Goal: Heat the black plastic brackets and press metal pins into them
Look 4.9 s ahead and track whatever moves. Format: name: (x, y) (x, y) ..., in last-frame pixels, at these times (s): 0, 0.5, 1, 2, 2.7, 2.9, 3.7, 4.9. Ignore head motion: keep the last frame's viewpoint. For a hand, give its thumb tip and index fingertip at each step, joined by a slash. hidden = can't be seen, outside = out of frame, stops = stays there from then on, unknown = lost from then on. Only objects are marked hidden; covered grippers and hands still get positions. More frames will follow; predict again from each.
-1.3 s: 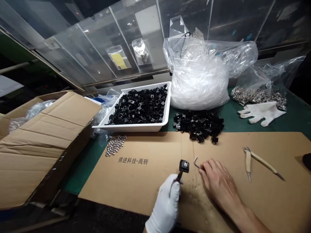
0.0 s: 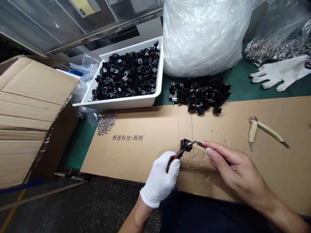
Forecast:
black plastic bracket: (186, 145) (184, 144) (179, 142) (173, 142) (169, 145) (171, 145) (184, 155) (191, 160)
red and black handled pliers: (176, 157) (177, 156) (176, 155) (171, 155) (170, 157) (170, 158) (173, 166) (182, 174)
L-shaped hex key: (203, 146) (201, 145) (194, 146) (185, 147) (181, 150) (183, 150) (201, 159) (204, 155)
small metal pin: (190, 144) (189, 142) (184, 142) (177, 141) (174, 143) (175, 144) (188, 154) (191, 153)
left hand: (177, 159)/(177, 164) (177, 160)/(179, 171) (175, 159)/(181, 172) (172, 158)/(177, 173) (172, 162)/(179, 169) (170, 163)/(178, 175) (174, 169)/(172, 179) (179, 170)/(184, 189)
right hand: (207, 152)/(198, 143) (206, 151)/(196, 143) (198, 151)/(194, 147) (189, 154)/(187, 154) (184, 156)/(183, 156) (186, 158)/(185, 156) (207, 162)/(205, 169) (208, 155)/(204, 161)

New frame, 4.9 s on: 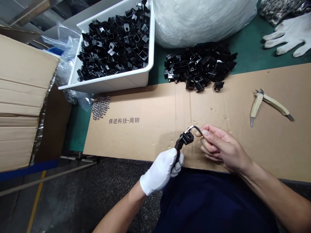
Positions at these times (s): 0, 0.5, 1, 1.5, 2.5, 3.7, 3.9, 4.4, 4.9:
black plastic bracket: (187, 138) (184, 133) (167, 122) hidden hidden hidden hidden hidden hidden
red and black handled pliers: (178, 151) (176, 147) (161, 138) (113, 76) (157, 128) (165, 121) stops
L-shaped hex key: (200, 131) (199, 132) (206, 134) (204, 129) (203, 120) (180, 108) (180, 109) stops
small metal pin: (187, 131) (188, 132) (194, 131) (191, 126) (172, 111) stops
left hand: (174, 147)/(180, 164) (173, 145)/(180, 161) (155, 135)/(167, 149) (113, 87)/(108, 82) (157, 135)/(156, 129) (162, 132)/(158, 125) stops
right hand: (204, 131)/(199, 137) (203, 133)/(198, 139) (206, 131)/(201, 138) (207, 127)/(201, 134) (204, 125)/(201, 121) (182, 111)/(180, 110) (183, 113)/(181, 112) stops

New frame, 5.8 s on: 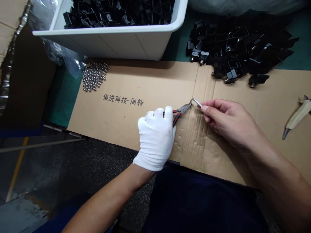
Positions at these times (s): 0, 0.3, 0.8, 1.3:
L-shaped hex key: (199, 104) (198, 104) (201, 103) (212, 102)
small metal pin: (190, 104) (190, 104) (191, 104) (190, 97)
left hand: (171, 123)/(168, 112) (171, 122)/(168, 114) (169, 123)/(167, 116) (179, 122)/(178, 120)
right hand: (200, 107)/(197, 108) (200, 108)/(196, 108) (203, 106)/(200, 109) (218, 109)/(211, 110)

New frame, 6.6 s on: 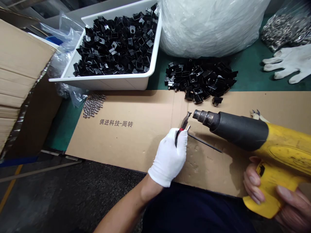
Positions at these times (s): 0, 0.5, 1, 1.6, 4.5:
red and black handled pliers: (181, 129) (181, 130) (181, 130) (181, 130) (178, 168)
small metal pin: (190, 113) (190, 113) (190, 113) (190, 113) (178, 154)
cream handled cutters: (258, 116) (258, 116) (258, 116) (258, 116) (187, 159)
left hand: (183, 132)/(184, 139) (183, 132)/(185, 139) (183, 132)/(185, 139) (183, 132)/(185, 139) (178, 173)/(187, 187)

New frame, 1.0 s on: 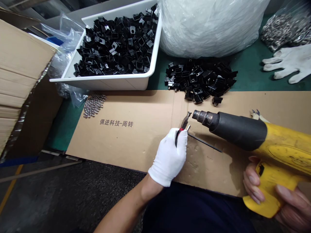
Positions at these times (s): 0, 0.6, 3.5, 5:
red and black handled pliers: (181, 129) (181, 129) (178, 168) (176, 168)
small metal pin: (190, 113) (189, 113) (178, 154) (177, 154)
cream handled cutters: (258, 116) (258, 116) (187, 159) (174, 154)
left hand: (183, 132)/(185, 139) (183, 132)/(184, 139) (178, 173)/(187, 187) (179, 171)/(185, 186)

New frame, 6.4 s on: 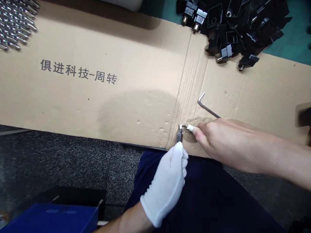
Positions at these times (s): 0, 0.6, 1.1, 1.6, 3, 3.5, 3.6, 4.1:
left hand: (186, 143)/(187, 159) (183, 143)/(187, 160) (181, 144)/(187, 161) (180, 145)/(186, 162) (173, 143)/(186, 161) stops
right hand: (199, 137)/(204, 147) (191, 128)/(201, 143) (190, 126)/(202, 142) (188, 130)/(202, 146) (193, 133)/(190, 130) (197, 134)/(197, 125) (197, 133)/(198, 125) (195, 134)/(195, 125)

